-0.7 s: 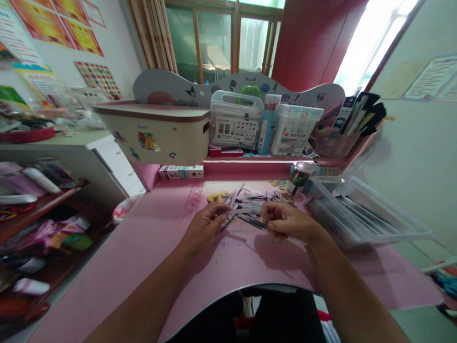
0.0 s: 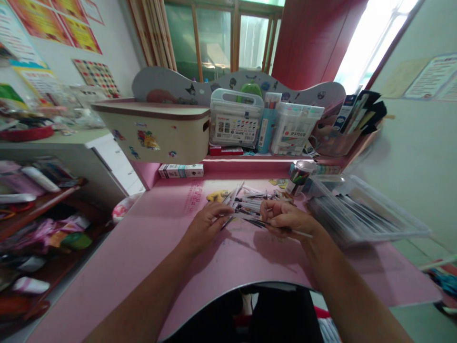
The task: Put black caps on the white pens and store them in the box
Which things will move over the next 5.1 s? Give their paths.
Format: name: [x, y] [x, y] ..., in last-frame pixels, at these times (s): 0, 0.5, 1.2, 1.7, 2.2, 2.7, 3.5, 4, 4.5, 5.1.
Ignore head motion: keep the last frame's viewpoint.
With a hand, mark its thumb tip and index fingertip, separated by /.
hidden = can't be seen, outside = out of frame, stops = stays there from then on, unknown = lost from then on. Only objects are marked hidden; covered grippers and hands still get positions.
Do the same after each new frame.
white pen: [286, 229] [279, 227] [218, 190] [212, 191] [214, 191] [224, 200] [233, 210] stops
left hand: [227, 216]/[234, 213] [224, 217]/[232, 214] [221, 202]/[219, 200] [216, 200]/[215, 198] [216, 200]/[215, 198] [223, 207]/[224, 205] [227, 217]/[234, 214] stops
right hand: [270, 226]/[267, 217] [263, 226]/[261, 216] [244, 219]/[244, 220] [218, 244]/[212, 241] [216, 251]/[216, 243] [234, 220]/[228, 217] [253, 205]/[250, 202] [251, 206]/[248, 205] unknown

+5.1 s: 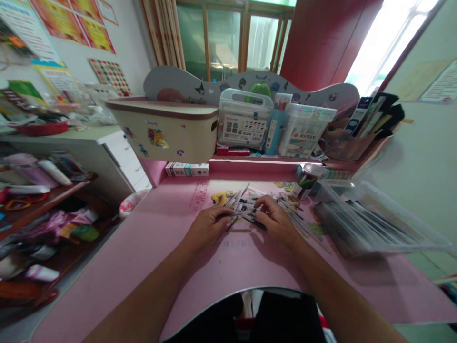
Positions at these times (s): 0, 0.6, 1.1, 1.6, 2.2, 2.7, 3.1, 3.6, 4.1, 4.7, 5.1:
white pen: [238, 214] [239, 215] [238, 215] [216, 191] [211, 196] [214, 198] [216, 200] [222, 207] [227, 210] [226, 210] [230, 212]
left hand: [230, 221]/[241, 217] [230, 222]/[240, 218] [229, 220]/[238, 216] [222, 202]/[218, 199] [224, 203]/[216, 199] [226, 205]/[219, 198] [227, 206]/[220, 199] [221, 203]/[220, 202] [226, 207]/[227, 204] [234, 211]/[232, 208] [238, 213]/[235, 210]
right hand: [257, 212]/[254, 212] [257, 223]/[253, 221] [256, 213]/[255, 216] [254, 219]/[249, 218] [249, 219]/[248, 218] [250, 216]/[243, 211] [249, 216]/[244, 211] [248, 216]/[251, 209] [243, 217]/[248, 212] [248, 214]/[249, 212] [246, 218]/[246, 217]

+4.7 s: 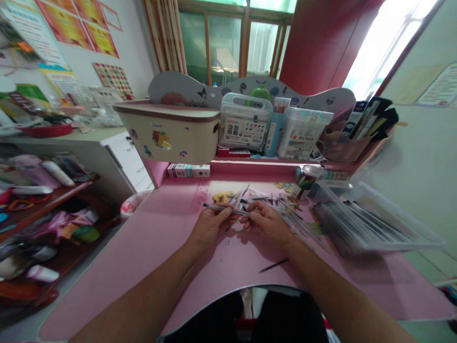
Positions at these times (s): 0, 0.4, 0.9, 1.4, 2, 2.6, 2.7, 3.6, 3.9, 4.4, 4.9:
white pen: [227, 210] [231, 212] [271, 190] [372, 193] hidden hidden hidden hidden hidden hidden hidden
thin black pen refill: [273, 266] [273, 266] [273, 266] [273, 266] [273, 266] [268, 248] [263, 243] [261, 231] [256, 230] [247, 228] [252, 218]
white pen: hidden hidden hidden hidden hidden hidden hidden hidden [265, 194] [231, 210] [218, 206]
left hand: [235, 210]/[233, 208] [239, 213]/[236, 210] [250, 229]/[254, 223] [264, 282]/[273, 269] [264, 276]/[260, 263] [259, 259]/[255, 265] [256, 254]/[253, 261] [261, 258]/[260, 259] [253, 245]/[256, 238] [226, 202]/[229, 208] [225, 203]/[223, 203]
right hand: [248, 213]/[249, 212] [247, 218]/[246, 216] [276, 200]/[274, 202] [370, 201]/[372, 208] [359, 221]/[371, 235] [317, 196]/[314, 201] [295, 201]/[294, 208] [273, 200]/[269, 201] [271, 197]/[269, 197] [257, 223]/[253, 223] [257, 223]/[254, 224]

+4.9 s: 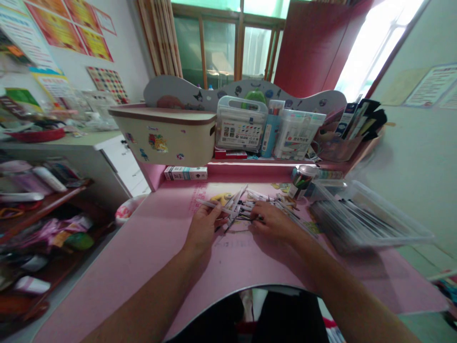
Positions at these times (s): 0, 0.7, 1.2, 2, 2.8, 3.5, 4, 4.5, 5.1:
white pen: [216, 208] [217, 208] [215, 207] [212, 202] [206, 202] [200, 202] [203, 202] [218, 207] [221, 209]
left hand: [223, 204]/[221, 205] [218, 203]/[219, 203] [215, 200]/[215, 203] [208, 201]/[211, 200] [204, 199]/[207, 201] [200, 198]/[201, 200] [205, 197]/[206, 199] [220, 206]/[221, 203] [224, 208]/[224, 205]

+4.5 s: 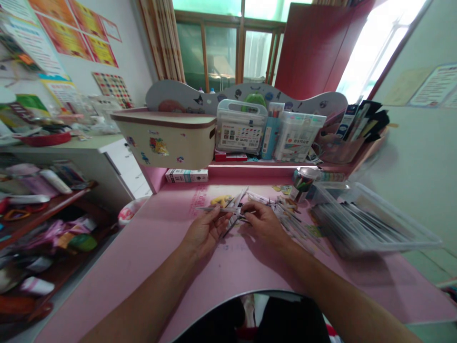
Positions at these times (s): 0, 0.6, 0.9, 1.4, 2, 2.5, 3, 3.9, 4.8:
left hand: [220, 208]/[221, 205] [224, 211]/[224, 207] [224, 211]/[224, 208] [225, 211]/[224, 207] [228, 212]/[227, 208] [228, 211]/[227, 207] [229, 212]/[228, 209] [226, 211]/[226, 208] [218, 207]/[219, 205]

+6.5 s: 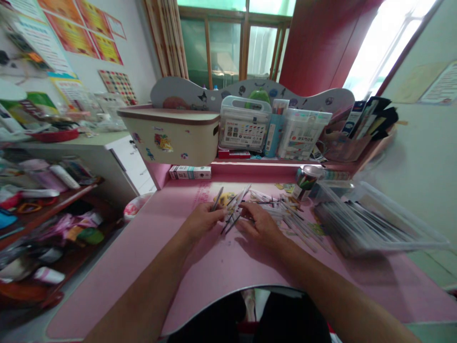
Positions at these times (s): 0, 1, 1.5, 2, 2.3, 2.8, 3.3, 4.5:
white pen: [216, 200] [239, 214] [241, 216] [243, 216] [244, 216] [245, 217] [288, 210] hidden
left hand: [228, 213]/[224, 216] [240, 218]/[242, 224] [239, 221]/[243, 227] [241, 233]/[246, 231] [241, 224]/[245, 230] [240, 225]/[245, 222] [231, 214]/[235, 203] [228, 211]/[231, 205]
right hand: [239, 232]/[235, 220] [256, 201]/[254, 204] [253, 206]/[251, 210] [252, 207]/[253, 212] [252, 206]/[253, 211] [249, 217]/[250, 219] [284, 210]/[285, 216] [354, 207]/[363, 220]

